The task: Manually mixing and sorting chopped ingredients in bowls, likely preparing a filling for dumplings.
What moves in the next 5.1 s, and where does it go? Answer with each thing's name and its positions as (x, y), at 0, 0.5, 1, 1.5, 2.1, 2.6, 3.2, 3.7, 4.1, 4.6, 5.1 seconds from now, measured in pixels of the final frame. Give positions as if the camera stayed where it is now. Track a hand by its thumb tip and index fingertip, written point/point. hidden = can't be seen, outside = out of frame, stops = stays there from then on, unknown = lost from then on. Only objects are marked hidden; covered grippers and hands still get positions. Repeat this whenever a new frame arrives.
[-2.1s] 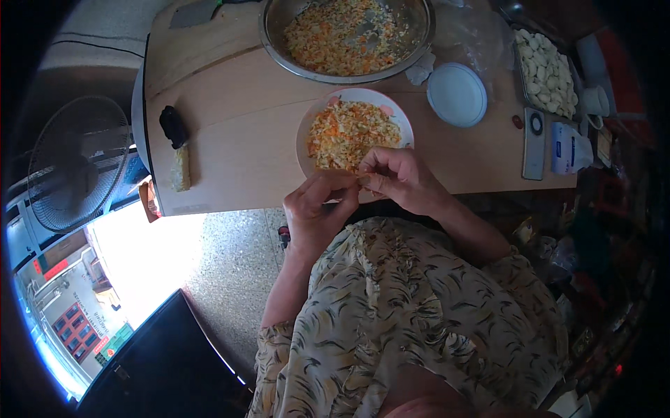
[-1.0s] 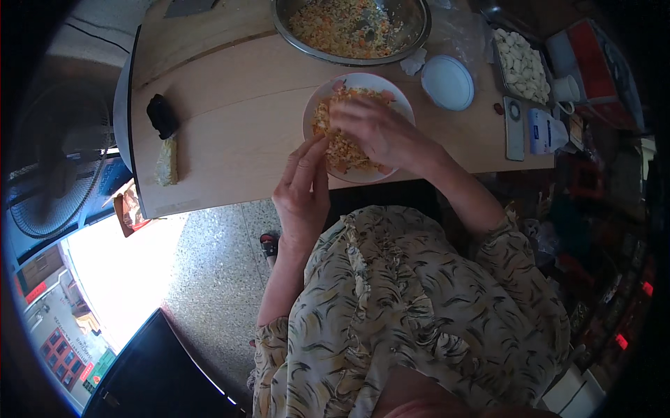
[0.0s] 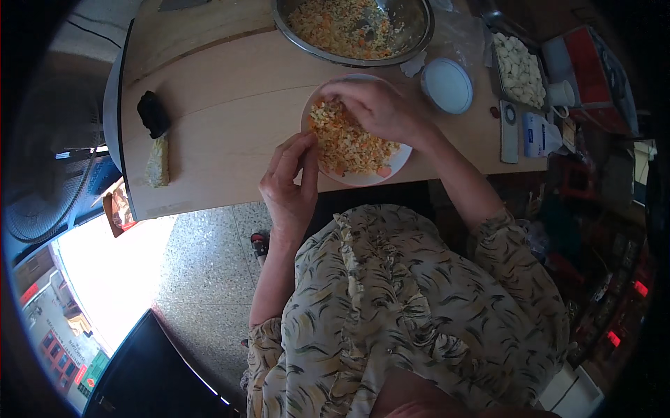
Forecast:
right hand: (349, 97)/(328, 85) (386, 171)/(353, 154) (384, 151)/(372, 109) (350, 136)/(335, 103) (384, 147)/(385, 106) (350, 138)/(342, 105) (380, 112)/(360, 96) (349, 154)/(334, 133) (359, 110)/(338, 92) (383, 126)/(373, 105) (348, 164)/(337, 140)

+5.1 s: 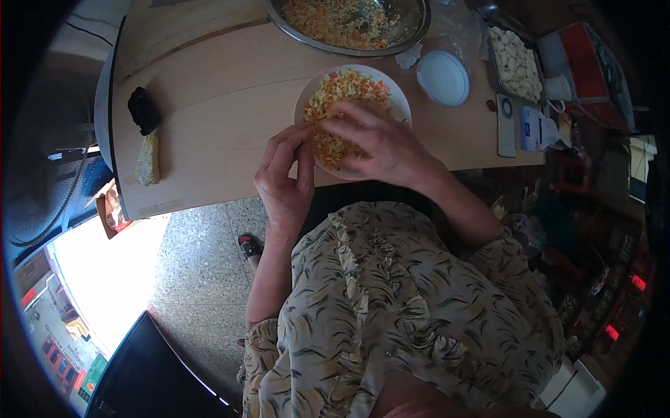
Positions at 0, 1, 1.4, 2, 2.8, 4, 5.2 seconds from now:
left hand: (304, 144)/(309, 131) (305, 143)/(310, 130) (306, 143)/(309, 130) (305, 144)/(308, 132) (336, 142)/(337, 131) (298, 110)/(299, 103) (325, 143)/(327, 132)
right hand: (344, 157)/(332, 132) (357, 134)/(354, 115) (364, 147)/(357, 138) (371, 110)/(344, 104) (372, 146)/(362, 134) (373, 156)/(371, 143) (356, 155)/(359, 150)

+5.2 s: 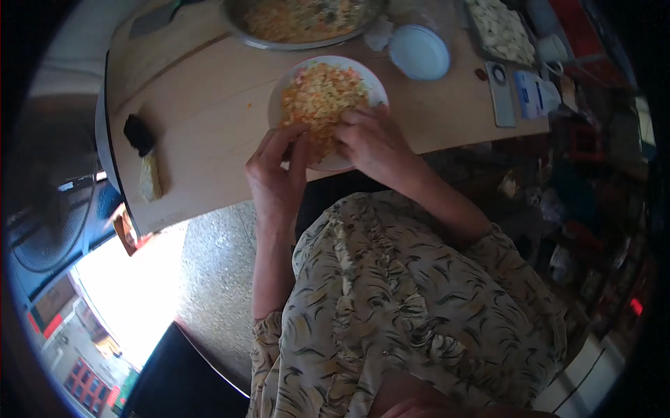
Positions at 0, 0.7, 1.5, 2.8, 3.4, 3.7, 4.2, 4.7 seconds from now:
small dark red date: (481, 74) (481, 74) (481, 74) (481, 74) (502, 185) (474, 360) hidden hidden
left hand: (303, 139)/(303, 129) (304, 130)/(305, 122) (304, 144)/(305, 135) (293, 148)/(291, 145) (291, 150)/(290, 144) (288, 150)/(286, 144) (301, 171)/(298, 166) (330, 177)/(326, 169)
right hand: (341, 146)/(343, 140) (323, 141)/(330, 132) (349, 111)/(342, 109) (475, 87)/(485, 76) (468, 203)/(446, 179) (483, 364)/(464, 373) (371, 93)/(353, 71) (377, 94)/(338, 70)

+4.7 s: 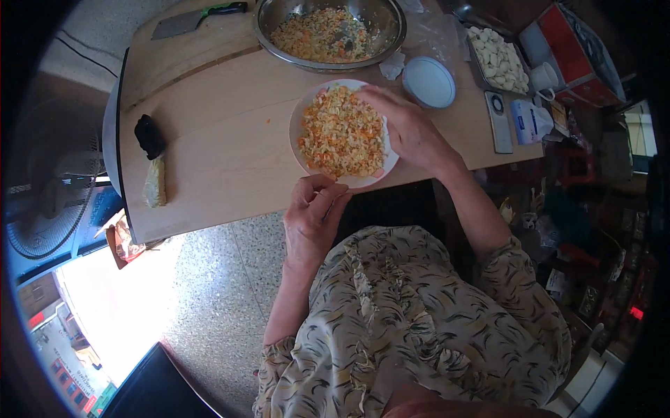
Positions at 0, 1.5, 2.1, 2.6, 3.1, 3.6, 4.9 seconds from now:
right hand: (394, 120)/(360, 94) (373, 139)/(349, 120) (368, 115)/(340, 99) (395, 180)/(371, 175) (366, 125)/(336, 107) (382, 119)/(356, 96) (358, 122)/(347, 114)

